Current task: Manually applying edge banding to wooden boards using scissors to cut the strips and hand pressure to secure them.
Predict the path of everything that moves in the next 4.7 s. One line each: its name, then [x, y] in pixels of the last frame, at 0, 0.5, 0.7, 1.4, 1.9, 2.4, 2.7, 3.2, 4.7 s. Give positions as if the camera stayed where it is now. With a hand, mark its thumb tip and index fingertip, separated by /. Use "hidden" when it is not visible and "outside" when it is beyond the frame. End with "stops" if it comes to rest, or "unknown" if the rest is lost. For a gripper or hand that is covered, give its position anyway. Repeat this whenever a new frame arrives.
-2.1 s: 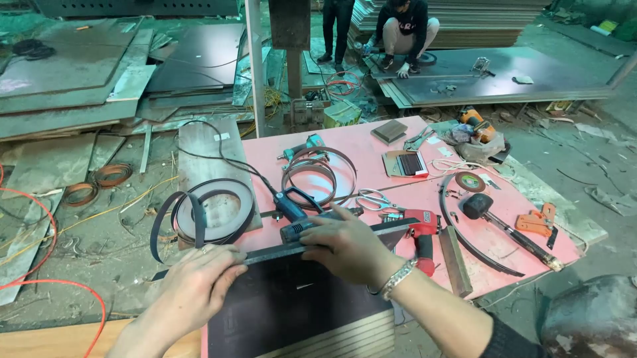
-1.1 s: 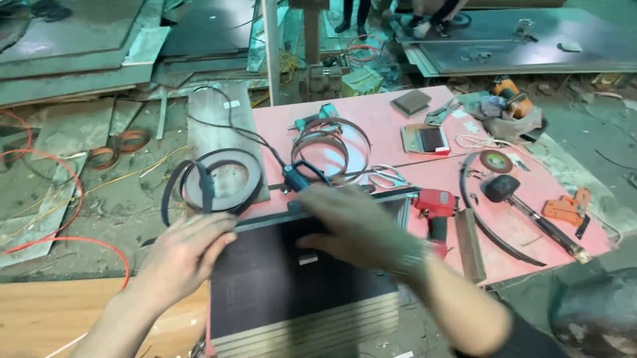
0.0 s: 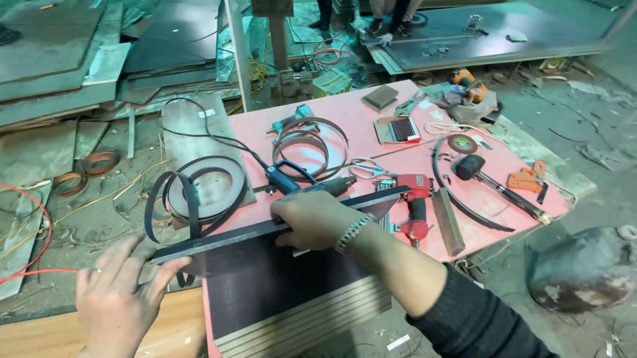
dark laminated board: [274, 244] [319, 214] [412, 162] [503, 136] [405, 140] [306, 246] [305, 253] [307, 253] [310, 264]
scissors with blue and silver handles: [362, 168] [362, 168] [366, 169] [374, 172] [258, 260] outside outside outside outside
left hand: [187, 259]/[152, 250] [222, 218]/[213, 210] [312, 169]/[316, 163] [364, 175]/[376, 162] [278, 269]/[270, 270] outside outside outside outside
right hand: [280, 243]/[287, 225] [349, 217]/[347, 205] [439, 165]/[436, 154] [532, 143]/[532, 138] [418, 156]/[402, 149] [327, 273]/[306, 267] [330, 282]/[305, 273] [332, 285]/[305, 276] [320, 312]/[322, 319]

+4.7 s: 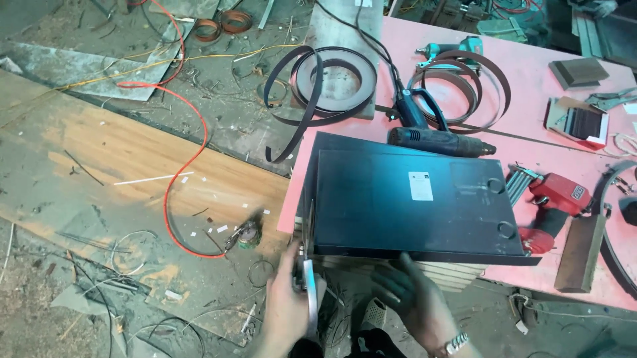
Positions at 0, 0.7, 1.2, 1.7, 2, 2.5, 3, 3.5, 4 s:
dark laminated board: [413, 205] [424, 212] [538, 123] [395, 189] [392, 195] [394, 199] [394, 199] [391, 201] [399, 202]
scissors with blue and silver handles: [309, 264] [273, 264] [265, 248] [296, 267] [294, 253] [298, 242] [299, 243] [273, 244] [290, 216]
left hand: [317, 283]/[298, 240] [294, 285]/[281, 257] [290, 269]/[283, 248] [309, 292]/[278, 226] [300, 275]/[281, 211] [303, 265]/[286, 195] [295, 267]/[287, 199] [279, 268]/[259, 200] [301, 234]/[278, 178]
right hand: [404, 254]/[392, 260] [432, 233]/[422, 241] [572, 138]/[572, 111] [437, 181]/[455, 166] [439, 192]/[444, 164] [437, 199]/[452, 172] [435, 201]/[453, 178] [436, 203]/[450, 177] [431, 202]/[448, 177]

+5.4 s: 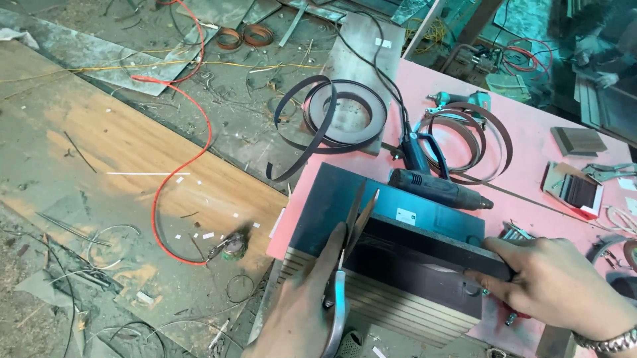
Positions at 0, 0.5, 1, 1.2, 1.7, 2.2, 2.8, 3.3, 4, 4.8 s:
dark laminated board: [430, 261] [432, 260] [420, 254] [471, 239] [603, 338] outside outside outside stops
scissors with blue and silver handles: [340, 268] [343, 269] [303, 255] [292, 234] [389, 242] [464, 249] [447, 239] [416, 236] [397, 222] [397, 222]
dark edge banding strip: hidden hidden hidden hidden hidden [632, 316] [632, 316] [632, 316] [618, 316] outside
left hand: [307, 307]/[340, 222] [333, 303]/[339, 219] [325, 275]/[304, 219] [314, 257]/[307, 214] [414, 277]/[410, 238] [503, 280]/[486, 245] [492, 269]/[471, 246] [430, 261]/[432, 221] outside outside
right hand: [475, 280]/[492, 258] [475, 279]/[496, 263] [471, 270]/[482, 247] [509, 260]/[535, 261] outside outside outside outside outside outside

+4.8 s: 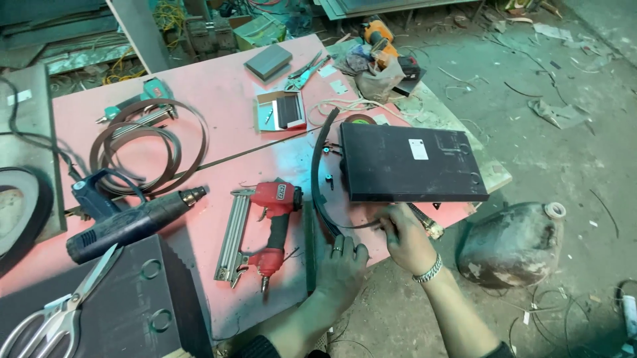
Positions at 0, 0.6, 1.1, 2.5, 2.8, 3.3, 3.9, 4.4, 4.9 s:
dark edge banding strip: [326, 209] [334, 118] outside outside outside outside outside outside outside
dark edge banding strip: [318, 189] [316, 193] [308, 186] [291, 224] stops
left hand: [360, 256]/[357, 251] [346, 270]/[354, 262] [352, 264]/[361, 228] outside outside outside outside outside outside
right hand: [385, 219]/[379, 219] [353, 59]/[340, 63] outside outside outside outside outside outside outside

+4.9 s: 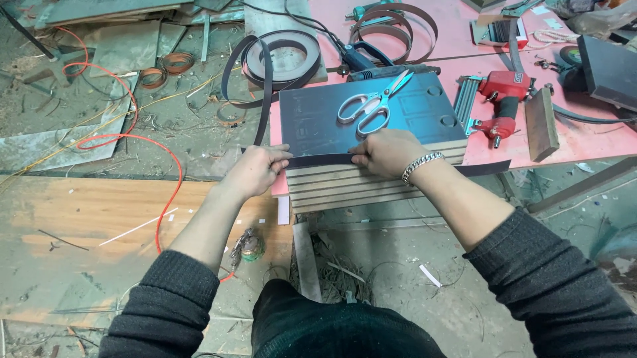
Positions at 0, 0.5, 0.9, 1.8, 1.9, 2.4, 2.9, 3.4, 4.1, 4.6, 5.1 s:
dark edge banding strip: [340, 159] [340, 158] [340, 158] [377, 153] [381, 150] [385, 149] [396, 148] [422, 144] [423, 146] [379, 148] [367, 149]
left hand: [286, 161]/[293, 160] [287, 162]/[294, 160] [289, 165]/[294, 160] [356, 159]/[359, 145] [365, 159]/[366, 146] [371, 158]/[374, 148] [379, 158]/[373, 152] [413, 150]/[413, 141] [406, 151]/[410, 138] [326, 124]/[307, 118] [326, 133]/[317, 119]
right hand: [355, 158]/[358, 161] [354, 159]/[358, 160] [354, 158]/[355, 156] [390, 156]/[388, 144] [393, 155]/[391, 143] [390, 151]/[390, 144] [416, 149]/[416, 139] [428, 148]/[429, 138] [464, 145]/[451, 136] [402, 118]/[407, 101] [375, 117]/[397, 96]

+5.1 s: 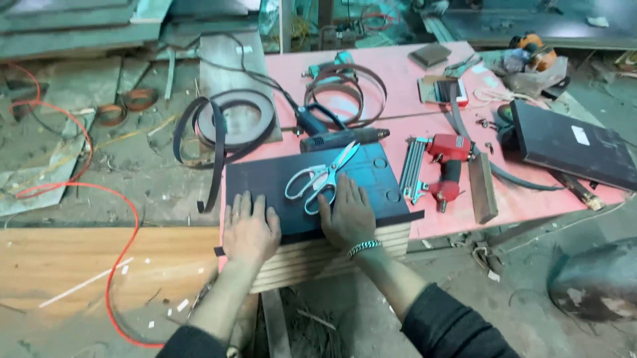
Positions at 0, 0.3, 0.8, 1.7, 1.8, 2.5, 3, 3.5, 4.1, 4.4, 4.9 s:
scissors with blue and silver handles: [323, 177] [323, 177] [323, 177] [230, 224] [231, 226] [223, 207] [210, 192] [188, 174] [136, 213] [158, 332] [160, 328]
dark edge banding strip: [309, 236] [314, 231] [314, 231] [307, 229] [308, 230] [317, 215] [319, 212] [299, 169] [270, 207] [257, 258] [261, 272]
dark laminated board: [314, 192] [314, 192] [314, 192] [311, 189] [311, 191] [311, 180] [311, 181] [304, 165] [299, 194] [304, 213] [295, 216]
left hand: [270, 212]/[261, 195] [259, 221]/[255, 202] [282, 207]/[273, 193] [238, 246]/[234, 220] [233, 247]/[235, 222] [229, 226]/[223, 214] [224, 212]/[219, 207] [216, 176]/[207, 173] [164, 206]/[166, 216] [180, 356]/[163, 303] outside/[177, 291]
right hand: [318, 197]/[340, 173] [348, 200]/[359, 176] [376, 192]/[381, 175] [389, 221]/[398, 168] [389, 222]/[399, 170] [376, 186]/[394, 149] [378, 167]/[392, 161] [405, 165]/[401, 149] [305, 211]/[264, 185] [294, 254]/[247, 236] [296, 275]/[248, 252]

